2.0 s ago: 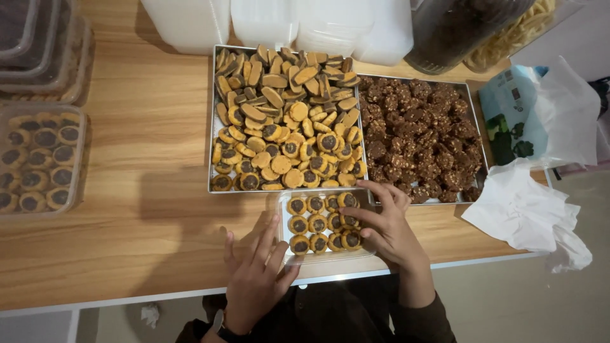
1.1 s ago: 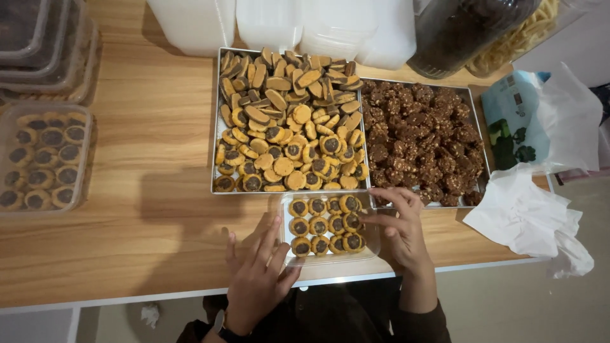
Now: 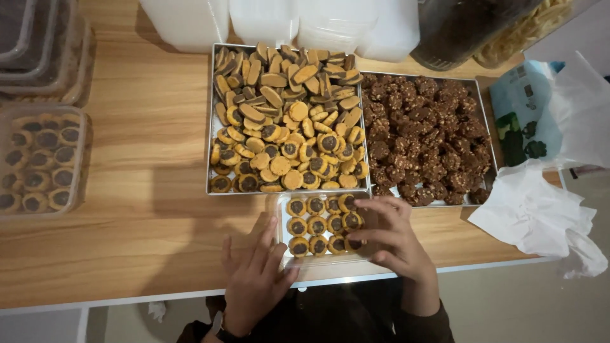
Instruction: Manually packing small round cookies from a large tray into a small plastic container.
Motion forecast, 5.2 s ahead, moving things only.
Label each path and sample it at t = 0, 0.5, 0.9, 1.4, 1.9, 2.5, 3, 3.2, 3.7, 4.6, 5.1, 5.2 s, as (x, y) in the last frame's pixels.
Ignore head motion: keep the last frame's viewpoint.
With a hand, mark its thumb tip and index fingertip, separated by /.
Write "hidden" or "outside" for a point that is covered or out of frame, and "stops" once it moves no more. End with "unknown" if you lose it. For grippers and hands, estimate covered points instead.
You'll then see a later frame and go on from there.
round chocolate-centered cookie: (328, 143) (328, 143) (328, 143) (328, 143) (328, 143) (328, 143) (337, 139) (343, 183) (330, 207) stops
right hand: (375, 259)/(350, 240) (362, 252)/(347, 247) (361, 245)/(342, 243) (358, 246)/(343, 245) (354, 249)/(348, 248) (349, 163)/(329, 136) (340, 150)/(321, 130) (346, 199)/(330, 174) (339, 218)/(320, 200) (333, 216)/(323, 203) (331, 219)/(322, 202) (339, 209)/(326, 187)

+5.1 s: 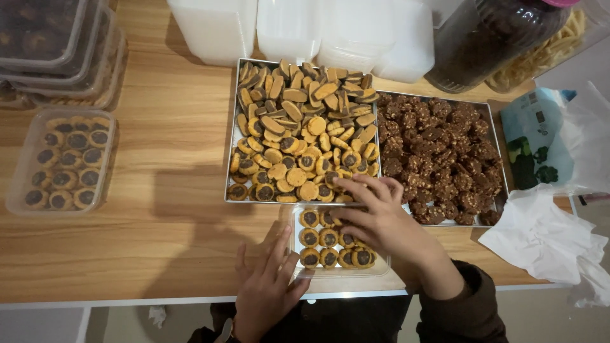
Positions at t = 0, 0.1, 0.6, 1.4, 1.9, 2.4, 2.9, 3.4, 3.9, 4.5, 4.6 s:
round chocolate-centered cookie: hidden hidden hidden hidden hidden hidden hidden hidden (357, 182) (341, 239) (340, 239)
left hand: (309, 271)/(294, 259) (311, 269)/(295, 259) (312, 269)/(296, 256) (312, 295)/(301, 257) (295, 164)/(300, 141) (218, 150)/(212, 127) (224, 153)/(219, 133) (226, 153)/(225, 134) stops
right hand: (341, 232)/(332, 215) (349, 223)/(338, 200) (363, 171)/(364, 163) (391, 162)/(392, 148) (386, 162)/(383, 150) (356, 180)/(348, 160) (351, 182)/(345, 172) (352, 187)/(340, 172) (350, 191)/(346, 173) (336, 254)/(332, 234) (336, 250)/(331, 233)

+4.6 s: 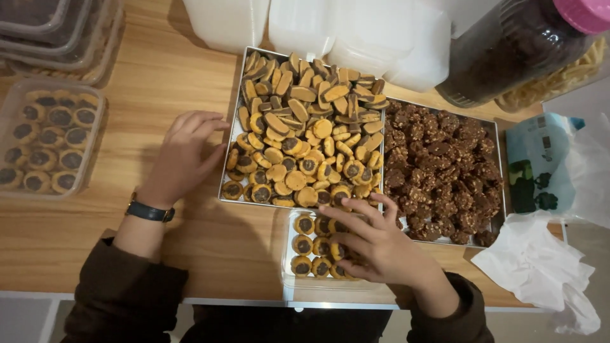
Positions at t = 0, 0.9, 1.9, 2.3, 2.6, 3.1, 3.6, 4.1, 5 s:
round chocolate-centered cookie: (363, 176) (363, 176) (363, 176) (363, 176) (363, 176) (363, 176) (362, 175) (364, 177) (331, 272)
right hand: (334, 262)/(330, 243) (337, 258)/(330, 238) (347, 229)/(343, 211) (386, 186)/(383, 174) (385, 186)/(380, 176) (367, 191)/(362, 174) (353, 176)/(354, 160) (350, 179)/(358, 164) (328, 286)/(332, 260)

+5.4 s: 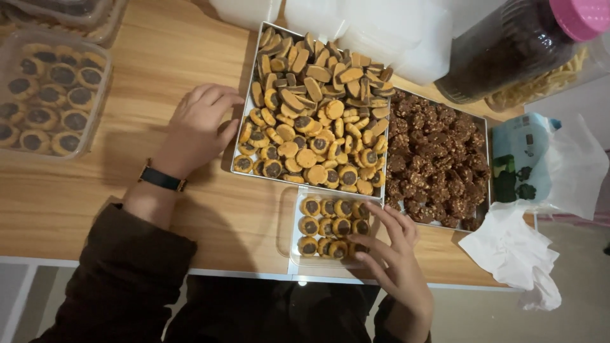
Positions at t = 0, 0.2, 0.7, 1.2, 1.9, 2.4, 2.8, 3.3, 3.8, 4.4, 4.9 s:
right hand: (355, 255)/(350, 237) (340, 280)/(332, 256) (338, 270)/(332, 246) (347, 281)/(339, 261) (352, 279)/(345, 260) (347, 263)/(341, 233) (363, 289)/(347, 264) (361, 290)/(342, 258) (355, 293)/(337, 261) (359, 281)/(354, 245) (365, 193)/(365, 182)

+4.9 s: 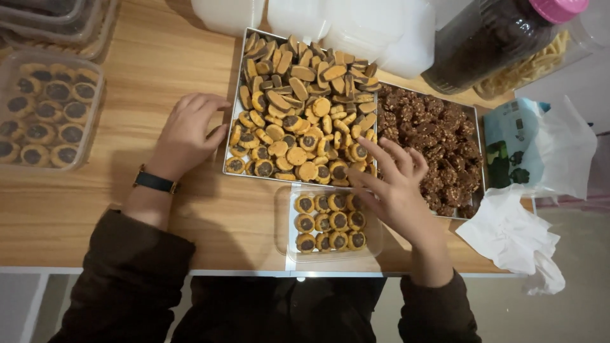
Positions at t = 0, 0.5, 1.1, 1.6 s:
round chocolate-centered cookie: (339, 171) (340, 172) (320, 212) (318, 206)
right hand: (352, 186)/(350, 175) (336, 181)/(344, 163) (320, 220)/(316, 203) (325, 217)/(310, 199)

